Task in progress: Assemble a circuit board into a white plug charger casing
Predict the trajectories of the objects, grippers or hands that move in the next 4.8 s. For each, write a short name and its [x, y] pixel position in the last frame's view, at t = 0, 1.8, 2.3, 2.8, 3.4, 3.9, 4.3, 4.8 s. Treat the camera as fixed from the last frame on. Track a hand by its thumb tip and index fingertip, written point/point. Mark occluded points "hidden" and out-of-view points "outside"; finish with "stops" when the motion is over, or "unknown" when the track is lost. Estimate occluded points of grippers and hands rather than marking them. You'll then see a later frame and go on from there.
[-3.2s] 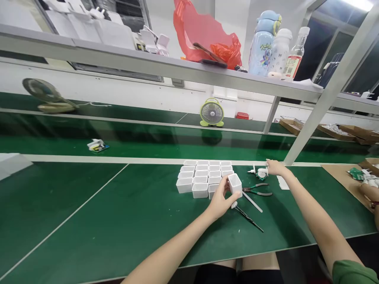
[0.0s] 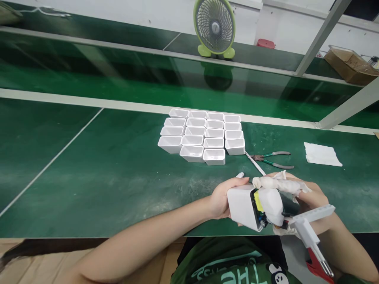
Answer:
white charger casing: [244, 207] [245, 208] [245, 207] [272, 214] [306, 222] [304, 224] [302, 225] [296, 216]
circuit board with white plug cap: [278, 210] [275, 211] [271, 215] [291, 212] [309, 210] [301, 207] [301, 215] [301, 214]
left hand: [247, 177]/[257, 197] [250, 179]/[258, 204] [250, 180]/[257, 199] [269, 198]/[272, 207] [318, 241]/[319, 205] [293, 216]/[304, 216] [301, 238]/[301, 228] [313, 253]/[310, 206]
right hand: [274, 240]/[268, 184] [272, 234]/[265, 185] [269, 232]/[258, 185] unknown

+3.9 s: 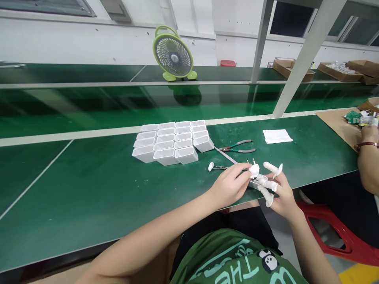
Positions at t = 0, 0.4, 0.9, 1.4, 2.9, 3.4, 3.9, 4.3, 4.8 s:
white charger casing: [257, 183] [258, 186] [253, 181] [250, 181] [264, 186] [266, 184] [268, 182] [264, 184] [249, 186]
circuit board with white plug cap: [255, 173] [258, 180] [257, 179] [256, 178] [281, 183] [281, 180] [282, 178] [274, 171] [249, 171]
left hand: [247, 178]/[255, 176] [256, 194]/[258, 188] [262, 199]/[259, 169] [259, 191]/[258, 172] [244, 178]/[249, 162] [230, 166]/[241, 163] [233, 167]/[242, 167] [250, 216]/[241, 168] [245, 213]/[237, 164]
right hand: [262, 187]/[259, 184] [260, 190]/[262, 174] [261, 189]/[258, 178] [262, 186]/[257, 176] [272, 195]/[272, 185] unknown

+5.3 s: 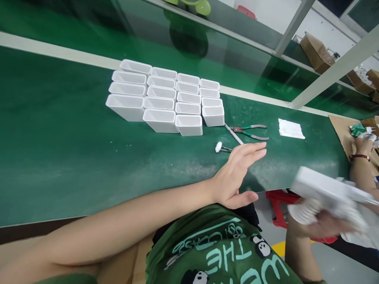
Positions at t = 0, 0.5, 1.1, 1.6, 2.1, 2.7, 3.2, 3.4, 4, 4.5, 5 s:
white charger casing: [270, 186] [267, 186] [270, 188] [222, 158] [206, 143] [203, 138] [201, 133] [202, 135] [205, 146] [202, 143] [204, 141]
circuit board with white plug cap: [271, 179] [267, 189] [264, 192] [211, 165] [195, 151] [183, 139] [180, 131] [183, 134] [196, 155] [199, 158] [205, 155]
metal tweezers: [235, 136] [235, 136] [235, 136] [235, 136] [235, 136] [235, 136] [235, 136] [235, 136] [249, 135] [261, 153] [256, 161]
left hand: [258, 206]/[268, 152] [267, 205]/[280, 167] [261, 199]/[273, 179] [216, 174]/[210, 155] [201, 161]/[191, 138] [195, 145]/[184, 128] [195, 138]/[187, 123] [196, 142]/[187, 125] [201, 166]/[195, 144] [203, 157]/[200, 151] [203, 147]/[203, 148]

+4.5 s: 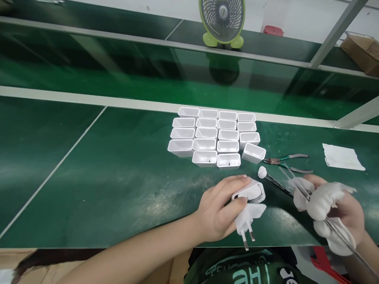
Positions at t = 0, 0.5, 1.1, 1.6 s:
circuit board with white plug cap: [248, 213] [252, 207] [254, 207] [255, 205]
metal tweezers: [326, 217] [317, 227] [316, 226] hidden
left hand: [251, 212]/[248, 204] [249, 197]/[249, 197] [249, 195]/[251, 197] [249, 193]/[253, 195]
right hand: [320, 224]/[312, 221] [304, 212]/[291, 216] [298, 213]/[282, 211] unknown

